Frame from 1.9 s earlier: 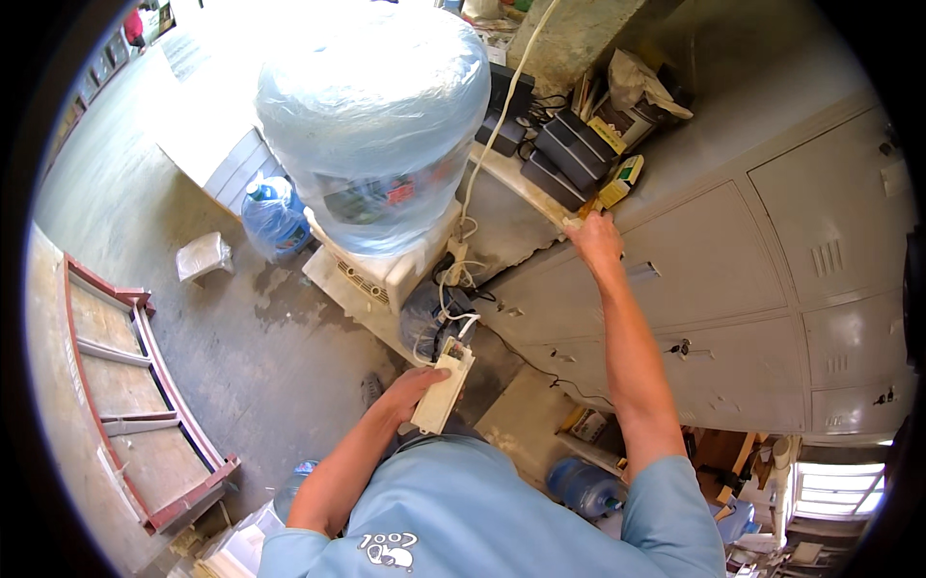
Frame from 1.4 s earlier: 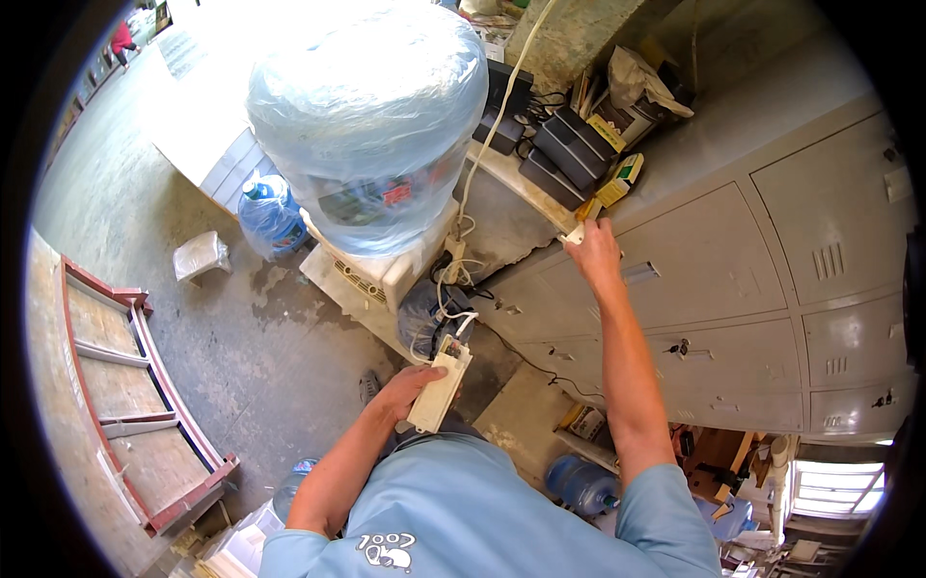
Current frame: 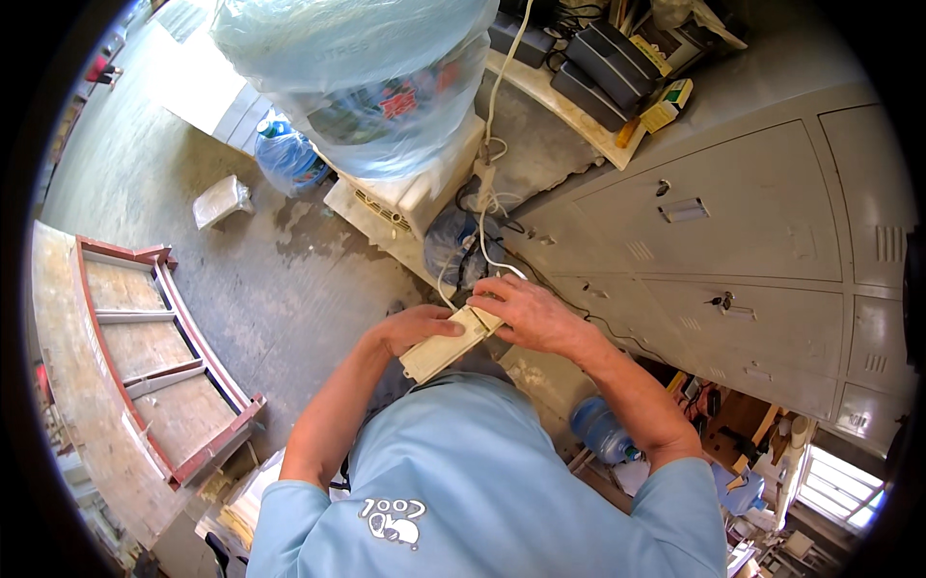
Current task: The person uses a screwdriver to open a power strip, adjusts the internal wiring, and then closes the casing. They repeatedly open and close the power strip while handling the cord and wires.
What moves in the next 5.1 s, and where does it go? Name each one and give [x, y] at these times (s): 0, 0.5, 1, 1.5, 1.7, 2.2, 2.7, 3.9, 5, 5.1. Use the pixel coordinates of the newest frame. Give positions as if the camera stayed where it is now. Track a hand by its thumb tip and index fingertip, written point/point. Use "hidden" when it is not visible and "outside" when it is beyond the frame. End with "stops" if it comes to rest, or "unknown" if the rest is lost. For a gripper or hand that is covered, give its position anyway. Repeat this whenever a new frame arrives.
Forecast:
cream power strip with cord: [449, 344] [446, 351] [449, 352] [458, 340] [460, 341] [459, 342] [459, 346] [461, 341] [423, 336] [425, 338]
small cream plastic cover: [485, 316] [481, 326] [482, 324] [508, 302] [509, 305] [506, 307] [497, 317] [484, 305] [418, 294] [420, 295]
left hand: [462, 330]/[469, 333] [463, 336]/[469, 338] [470, 324]/[472, 342] [473, 327]/[472, 340] [477, 327]/[474, 342] [481, 327]/[475, 341] [479, 330]/[472, 339] [465, 308]/[459, 328] [412, 287]/[450, 335] [414, 287]/[452, 335]
right hand: [501, 326]/[476, 303] [500, 333]/[476, 310] [499, 331]/[476, 307] [519, 327]/[502, 285] [520, 329]/[504, 286] [518, 330]/[500, 289] [514, 333]/[492, 303] [497, 320]/[491, 313] [485, 335]/[489, 321] [486, 335]/[491, 321]

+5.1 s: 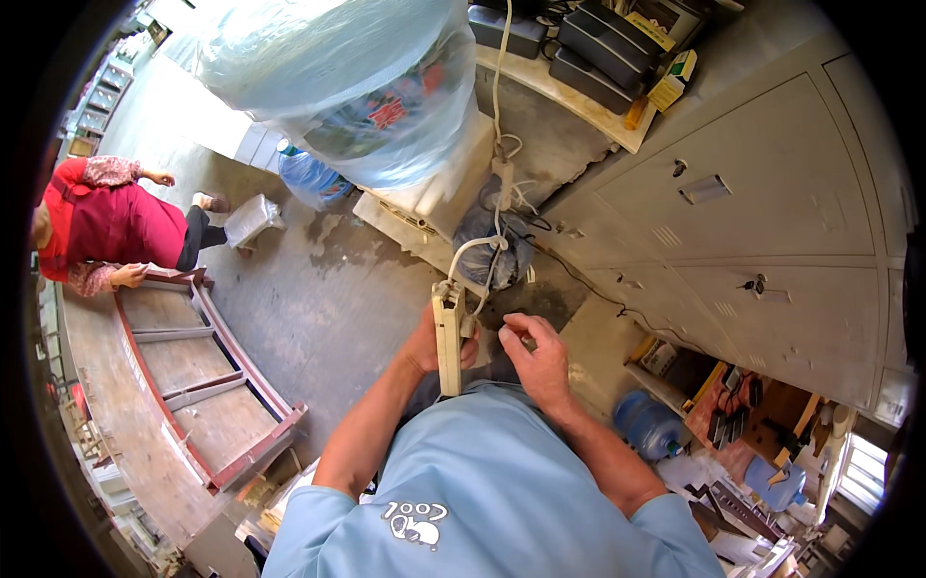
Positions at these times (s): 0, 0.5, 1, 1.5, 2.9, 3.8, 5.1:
cream power strip with cord: [449, 340] [457, 342] [470, 329] [485, 329] [488, 323] [489, 323] [493, 313]
small cream plastic cover: [441, 298] [452, 301] [476, 293] [499, 293] [502, 291] [506, 300] [510, 296]
yellow-handled screwdriver: [635, 114] [635, 114] [635, 114] [635, 112] [577, 301] [549, 328] [575, 321]
left hand: [435, 290]/[475, 336] [449, 290]/[481, 331] [461, 286]/[480, 303] [486, 294]/[490, 323] [495, 290]/[476, 323] [505, 300]/[477, 324] [515, 298]/[486, 313]
right hand: [506, 335]/[511, 320] [506, 317]/[507, 302] [604, 207]/[612, 199] [621, 120]/[644, 115] [616, 299]/[613, 292] [568, 335]/[574, 317] [584, 337]/[597, 315]

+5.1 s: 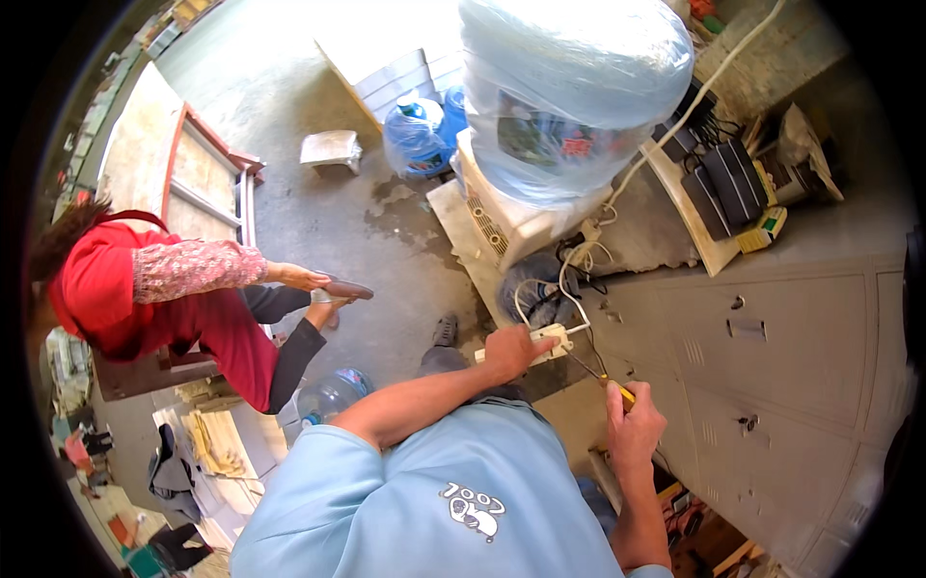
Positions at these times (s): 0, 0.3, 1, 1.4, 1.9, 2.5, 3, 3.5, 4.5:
cream power strip with cord: [531, 347] [535, 353] [510, 361] [507, 349] [530, 362] [539, 364] [550, 359] [574, 349] [583, 354]
small cream plastic cover: [553, 340] [554, 345] [540, 346] [526, 317] [547, 331] [559, 336] [570, 330] [590, 325] [598, 340]
yellow-handled screwdriver: [609, 384] [616, 375] [575, 261] [564, 222] [680, 286] [653, 367] [656, 357] [673, 375] [667, 373]
left hand: [558, 344]/[523, 344] [557, 346]/[519, 353] [541, 332]/[531, 369] [528, 313]/[526, 360] [542, 321]/[550, 367] [557, 321]/[570, 356] [561, 323]/[565, 351] [589, 324]/[561, 344] [600, 342]/[561, 354]
right hand: [610, 401]/[628, 387] [616, 380]/[628, 366] [574, 231]/[581, 221] [566, 187]/[578, 184] [707, 282]/[691, 293] [670, 367]/[651, 367] [679, 361]/[664, 358] [689, 386]/[687, 378] [671, 392]/[686, 375]

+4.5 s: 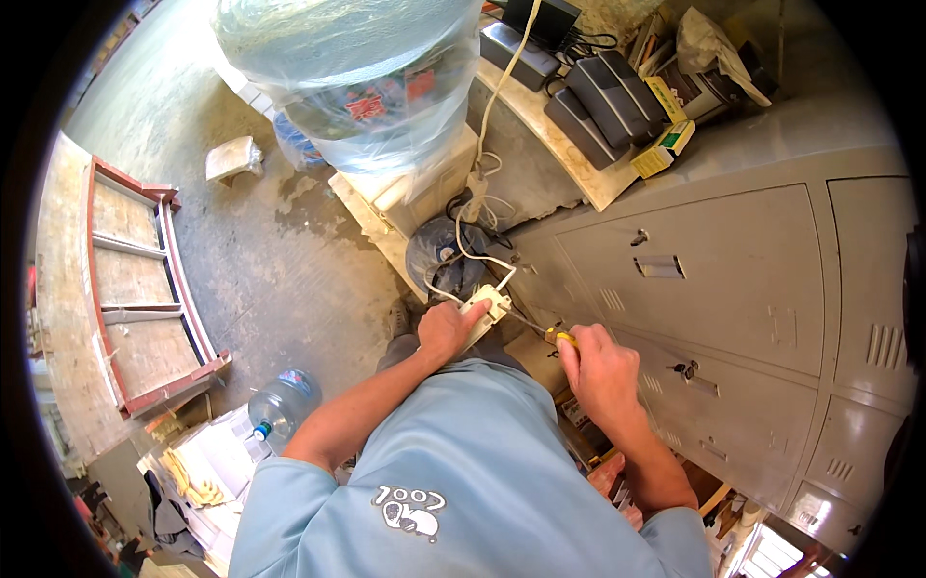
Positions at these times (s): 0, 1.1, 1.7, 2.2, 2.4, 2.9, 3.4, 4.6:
cream power strip with cord: [476, 321] [464, 319] [440, 329] [447, 330] [450, 330] [458, 331] stops
small cream plastic cover: [491, 303] [478, 304] [464, 303] [470, 304] [471, 305] [476, 311] stops
yellow-handled screwdriver: [554, 335] [541, 341] [541, 340] [538, 336] [531, 334] [518, 319] [521, 312] [529, 326]
left hand: [489, 306]/[455, 324] [475, 306]/[441, 322] [453, 300]/[437, 318] [463, 301]/[437, 325] [465, 302]/[435, 326] [470, 310]/[437, 329] stops
right hand: [563, 356]/[578, 336] [546, 353]/[564, 341] [548, 345]/[561, 341] [543, 343]/[556, 335] [537, 347]/[549, 332] [522, 323]/[537, 306] [524, 316]/[546, 301] [528, 329]/[556, 316]

